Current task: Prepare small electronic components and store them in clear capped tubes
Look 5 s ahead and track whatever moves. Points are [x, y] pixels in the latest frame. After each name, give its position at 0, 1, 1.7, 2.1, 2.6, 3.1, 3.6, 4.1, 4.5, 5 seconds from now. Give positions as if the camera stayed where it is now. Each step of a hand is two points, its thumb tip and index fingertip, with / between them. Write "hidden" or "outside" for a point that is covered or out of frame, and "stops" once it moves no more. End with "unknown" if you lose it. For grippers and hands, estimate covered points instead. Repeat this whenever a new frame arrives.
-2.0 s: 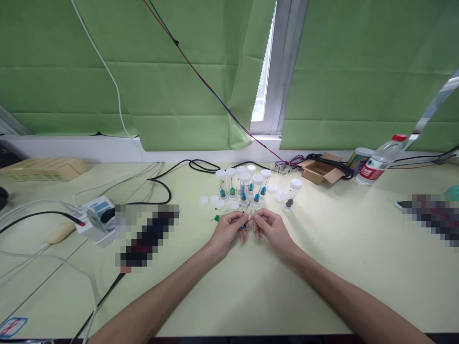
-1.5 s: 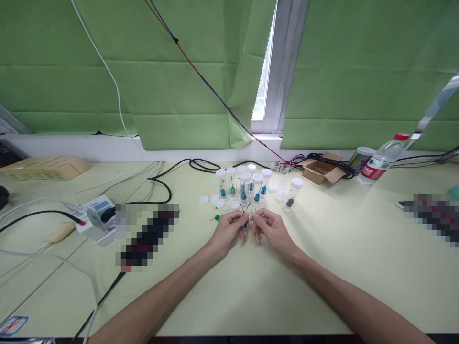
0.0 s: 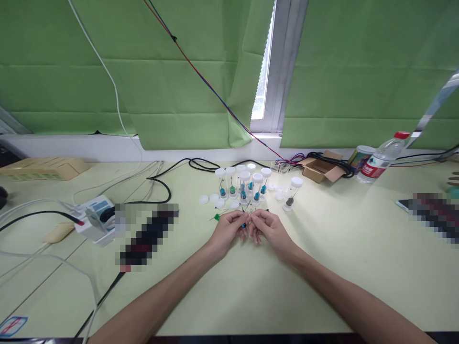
right hand: [252, 216]/[250, 224] [251, 216]/[249, 225] [251, 217]/[249, 226] [251, 217]/[250, 225] [249, 221]/[249, 225] stops

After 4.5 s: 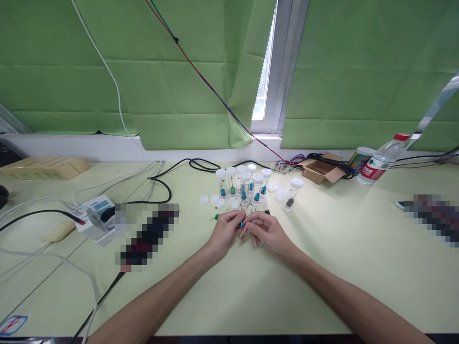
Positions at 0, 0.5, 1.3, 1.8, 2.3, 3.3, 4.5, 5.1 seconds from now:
right hand: [248, 223]/[245, 224] [248, 223]/[245, 225] [249, 219]/[248, 229] [248, 220]/[248, 230] [247, 222]/[246, 233] [247, 222]/[246, 233] [246, 224]/[247, 239] [255, 213]/[250, 231]

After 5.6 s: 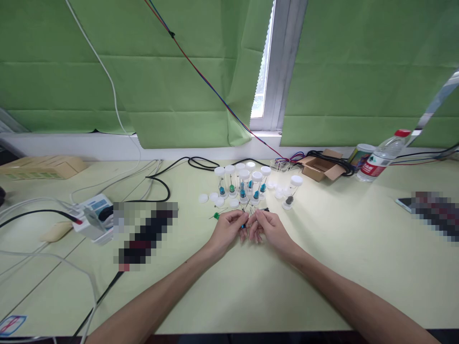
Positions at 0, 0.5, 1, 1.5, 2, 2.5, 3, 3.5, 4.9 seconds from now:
small blue component with wire leads: [244, 226] [247, 226] [245, 226] [243, 223] [239, 223] [238, 224] [237, 219] stops
left hand: [251, 213]/[250, 226] [253, 215]/[251, 228] [252, 215]/[250, 226] [248, 211]/[248, 222] [247, 208]/[249, 217] [246, 209]/[248, 217] [242, 206]/[246, 212] [239, 203]/[242, 209] [239, 204]/[241, 209]
right hand: [257, 208]/[250, 225] [259, 207]/[254, 214] [259, 206]/[254, 215] [254, 211]/[255, 219] [258, 209]/[256, 215] [256, 218]/[248, 219] [258, 220]/[249, 223] [264, 208]/[255, 207] [261, 217]/[257, 223]

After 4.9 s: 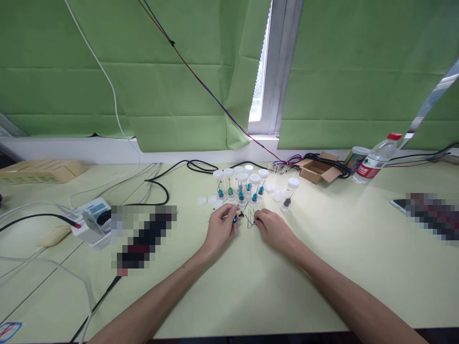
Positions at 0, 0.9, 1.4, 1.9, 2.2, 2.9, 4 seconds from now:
small black sleeve piece: [255, 221] [253, 219] [246, 219] [248, 219] [247, 220] stops
left hand: [238, 206]/[240, 211] [240, 207]/[242, 214] [244, 211]/[243, 219] [247, 214]/[246, 218] [248, 215]/[246, 219] stops
right hand: [259, 219]/[256, 225] [254, 213]/[256, 219] [248, 220]/[250, 221] [247, 223]/[246, 219] [246, 225]/[245, 221] [245, 225]/[244, 227] [244, 227]/[247, 226]

